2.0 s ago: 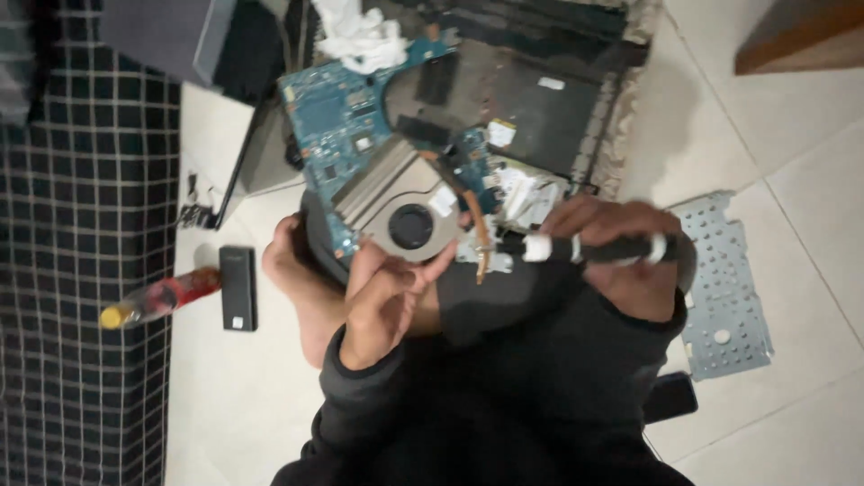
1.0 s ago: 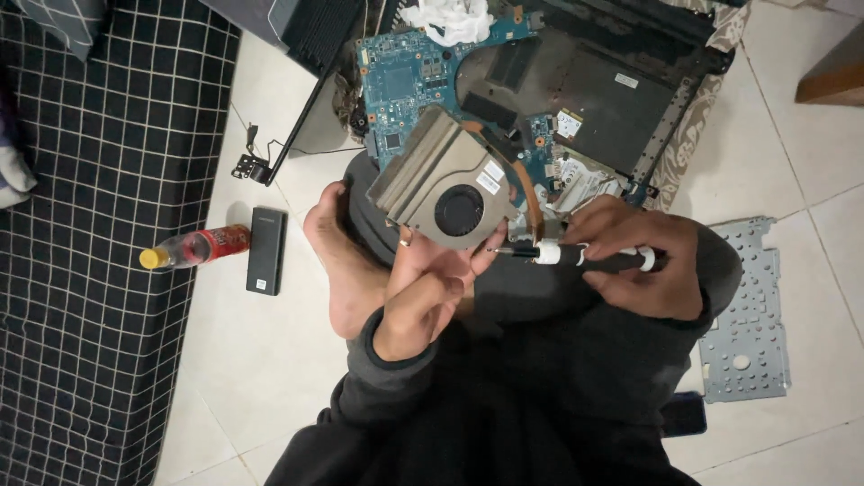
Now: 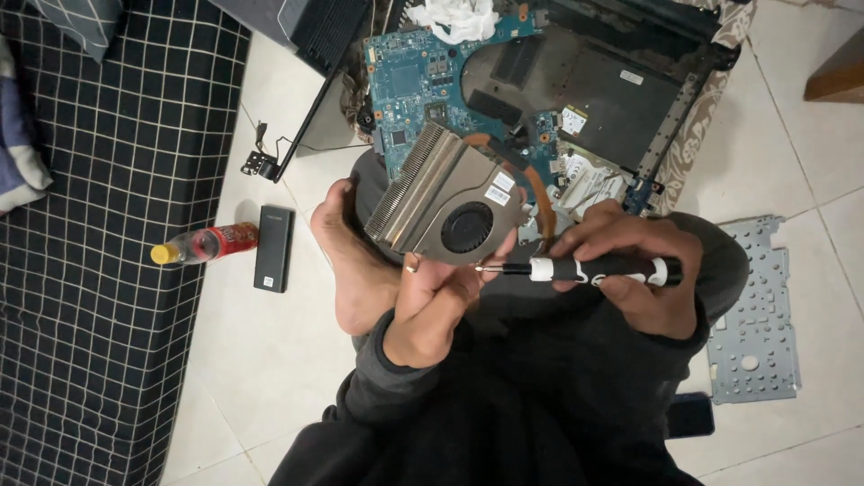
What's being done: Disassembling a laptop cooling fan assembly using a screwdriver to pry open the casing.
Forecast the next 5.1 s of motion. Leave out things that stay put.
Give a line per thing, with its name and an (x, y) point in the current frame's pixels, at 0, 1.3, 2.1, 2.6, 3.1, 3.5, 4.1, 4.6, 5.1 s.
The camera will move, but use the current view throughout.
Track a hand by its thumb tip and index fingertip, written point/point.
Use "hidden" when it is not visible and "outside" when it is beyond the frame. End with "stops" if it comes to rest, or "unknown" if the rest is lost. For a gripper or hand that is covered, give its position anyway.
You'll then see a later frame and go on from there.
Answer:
laptop cooling fan with heatsink and copper pipe: (454, 200) (459, 232) (456, 232) (439, 219) (449, 215) (474, 217) (485, 246) (486, 180) (471, 187)
black and white screwdriver: (585, 271) (587, 281) (587, 284) (639, 293) (608, 218) (619, 233) (643, 268) (597, 251) (619, 256)
left hand: (460, 299)/(491, 231) (467, 296)/(494, 262) (474, 300)/(480, 243) (456, 296)/(427, 235) (466, 284)/(413, 220) (475, 273)/(451, 226) (479, 286)/(463, 264) (459, 239)/(467, 213) (421, 226)/(423, 194)
right hand: (596, 286)/(580, 257) (605, 298)/(583, 267) (602, 299)/(586, 270) (642, 303)/(649, 273) (552, 272)/(621, 239) (572, 271)/(638, 267) (586, 302)/(650, 304) (547, 279)/(608, 265) (583, 292)/(594, 293)

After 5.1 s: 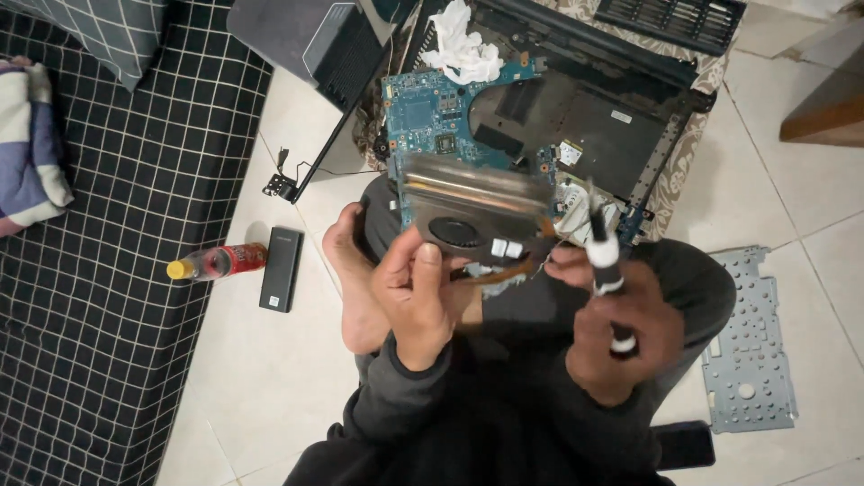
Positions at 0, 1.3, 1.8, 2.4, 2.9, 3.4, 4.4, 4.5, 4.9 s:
laptop cooling fan with heatsink and copper pipe: (475, 213) (533, 238) (532, 250) (537, 266) (552, 303) (552, 309) (543, 277) (543, 274) (549, 294)
black and white screwdriver: (609, 277) (556, 317) (563, 320) (686, 248) (655, 282) (665, 295) (694, 329) (692, 374) (600, 362)
left hand: (429, 247)/(431, 218) (465, 273)/(469, 243) (471, 281)/(474, 254) (469, 291)/(474, 261) (496, 302)/(486, 287) (496, 309)/(476, 307) (476, 289)/(483, 266) (481, 291)/(483, 268) (488, 309)/(487, 283)
right hand: (577, 309)/(587, 310) (557, 334)/(555, 301) (569, 336)/(563, 303) (637, 300)/(687, 287) (666, 319)/(668, 318) (659, 343)/(667, 331) (672, 326)/(642, 313) (684, 386)/(631, 347) (597, 373)/(610, 345)

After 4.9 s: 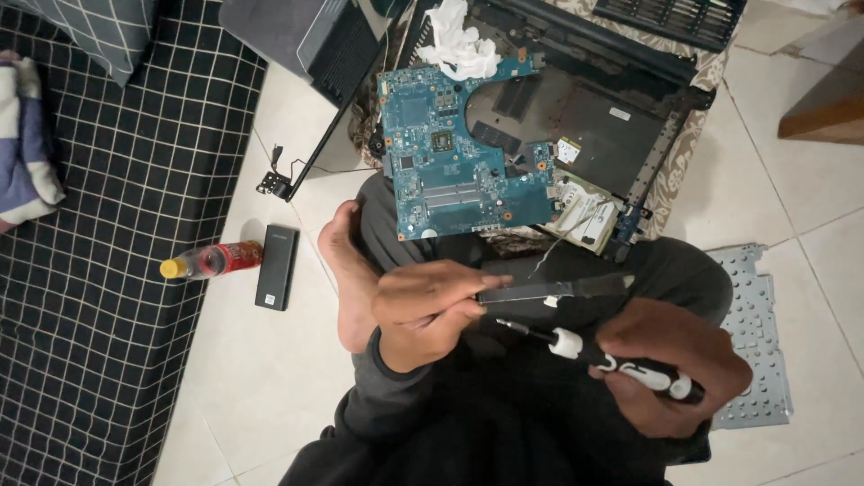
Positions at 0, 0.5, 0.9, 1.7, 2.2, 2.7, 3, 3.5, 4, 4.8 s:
laptop cooling fan with heatsink and copper pipe: (553, 292) (556, 294) (528, 263) (539, 246) (524, 236) (517, 231) (514, 229) (493, 222) (501, 224) (499, 227)
black and white screwdriver: (603, 360) (591, 348) (566, 350) (514, 311) (574, 321) (563, 327) (558, 326) (530, 339) (536, 344) (537, 346)
left hand: (492, 307)/(491, 280) (493, 308)/(494, 285) (471, 294)/(467, 266) (480, 292)/(471, 282) (473, 282)/(461, 254) (467, 279)/(455, 252) (462, 278)/(450, 254) (454, 276)/(442, 259) (456, 282)/(438, 255) (457, 275)/(444, 261)
right hand: (600, 371)/(614, 343) (593, 366)/(601, 333) (560, 361)/(574, 331) (514, 332)/(530, 303) (576, 333)/(586, 307) (564, 344)/(575, 316) (561, 340)/(573, 314) (532, 348)/(548, 325) (537, 356)/(557, 333) (539, 358)/(556, 334)

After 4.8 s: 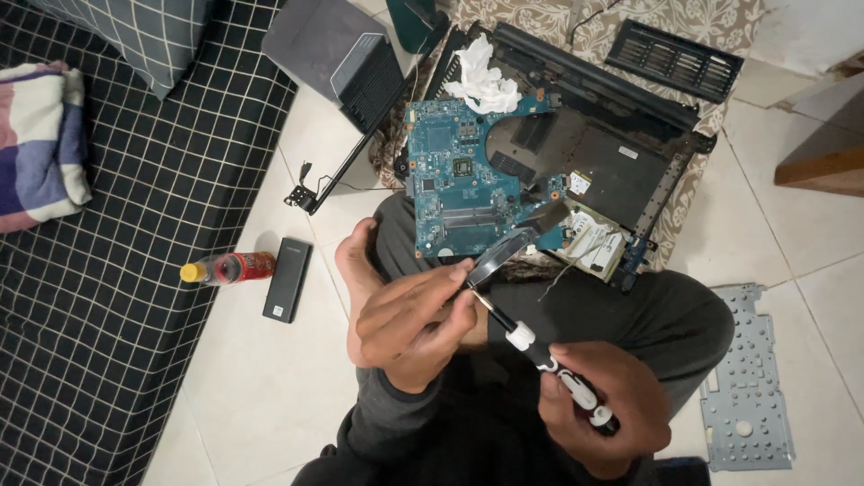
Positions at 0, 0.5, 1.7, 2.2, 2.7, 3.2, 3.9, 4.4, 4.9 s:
laptop cooling fan with heatsink and copper pipe: (517, 243) (492, 222) (542, 257) (552, 249) (552, 240) (554, 246) (557, 263) (562, 273) (571, 297)
black and white screwdriver: (545, 360) (518, 353) (549, 322) (559, 305) (562, 295) (563, 300) (568, 313) (569, 322) (585, 341)
left hand: (475, 286)/(466, 271) (458, 280)/(450, 263) (475, 285)/(469, 262) (484, 284)/(493, 248) (483, 273)/(483, 233) (489, 280)/(494, 242) (496, 299)/(499, 262) (496, 308)/(498, 275) (510, 324)/(508, 298)
right hand: (546, 372)/(564, 350) (515, 372)/(538, 348) (555, 336)/(564, 313) (572, 318)/(568, 295) (582, 297)/(568, 284) (574, 306)/(569, 290) (585, 316)/(577, 303) (584, 326)/(577, 310) (602, 349)/(594, 329)

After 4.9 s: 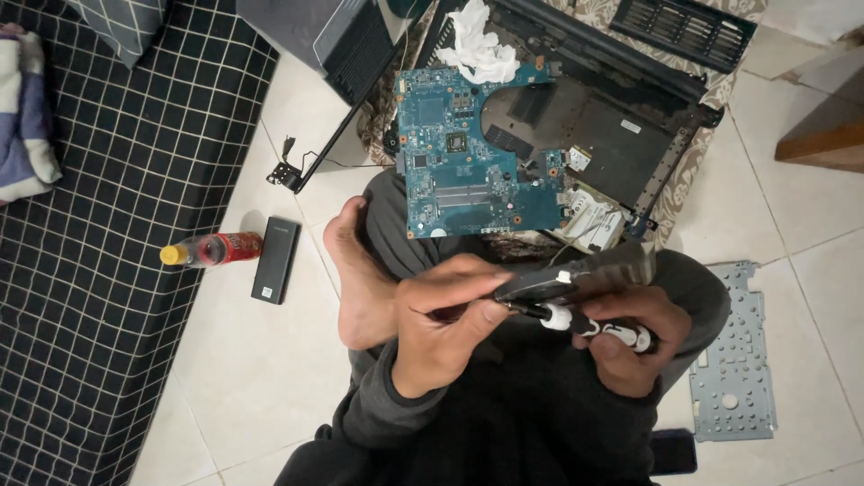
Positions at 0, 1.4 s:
laptop cooling fan with heatsink and copper pipe: (570, 279) (577, 308)
left hand: (505, 308)/(504, 281) (510, 334)/(510, 305)
right hand: (599, 332)/(590, 312) (602, 356)/(596, 328)

